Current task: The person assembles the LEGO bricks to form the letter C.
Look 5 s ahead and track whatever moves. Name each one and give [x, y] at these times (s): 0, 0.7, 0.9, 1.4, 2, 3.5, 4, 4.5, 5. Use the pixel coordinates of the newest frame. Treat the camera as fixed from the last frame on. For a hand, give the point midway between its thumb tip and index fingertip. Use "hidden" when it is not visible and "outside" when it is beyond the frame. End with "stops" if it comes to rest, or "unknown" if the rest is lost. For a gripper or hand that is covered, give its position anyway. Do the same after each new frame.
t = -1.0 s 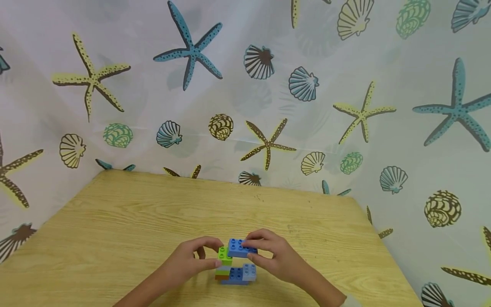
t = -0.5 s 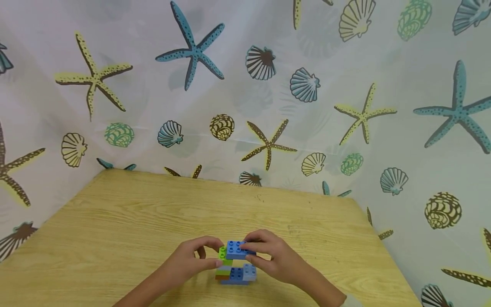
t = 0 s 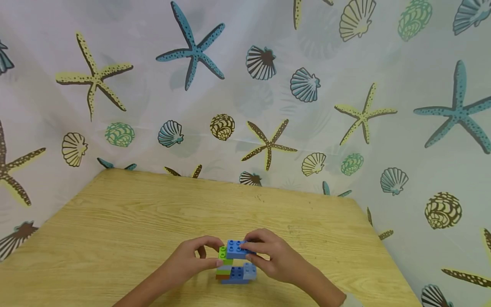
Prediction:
small orange LEGO brick: hidden hidden hidden hidden [253, 239] [254, 238] [259, 244] [258, 257] [255, 261]
left hand: [214, 242] [215, 242] [214, 242] [214, 242] [222, 238] [224, 241] stops
right hand: [231, 243] [232, 243] [231, 243] [233, 243] [246, 225] [239, 230] [244, 237] [244, 246] [243, 250]

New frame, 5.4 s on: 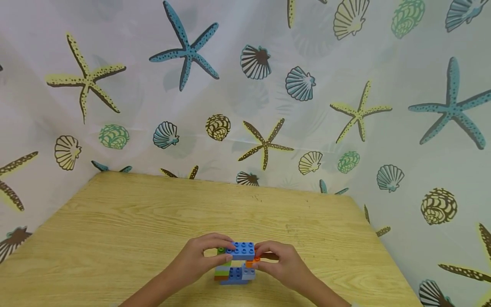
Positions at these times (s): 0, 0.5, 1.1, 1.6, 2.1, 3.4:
long blue LEGO brick: [240, 251] [241, 251] [241, 251] [241, 251] [241, 251] [239, 232]
small orange LEGO brick: [252, 262] [251, 262] [251, 262] [252, 261] [253, 261] [252, 242]
left hand: [223, 243] [224, 243] [224, 244] [224, 244] [224, 242] [215, 228]
right hand: [240, 250] [239, 249] [240, 250] [241, 249] [243, 247] [240, 229]

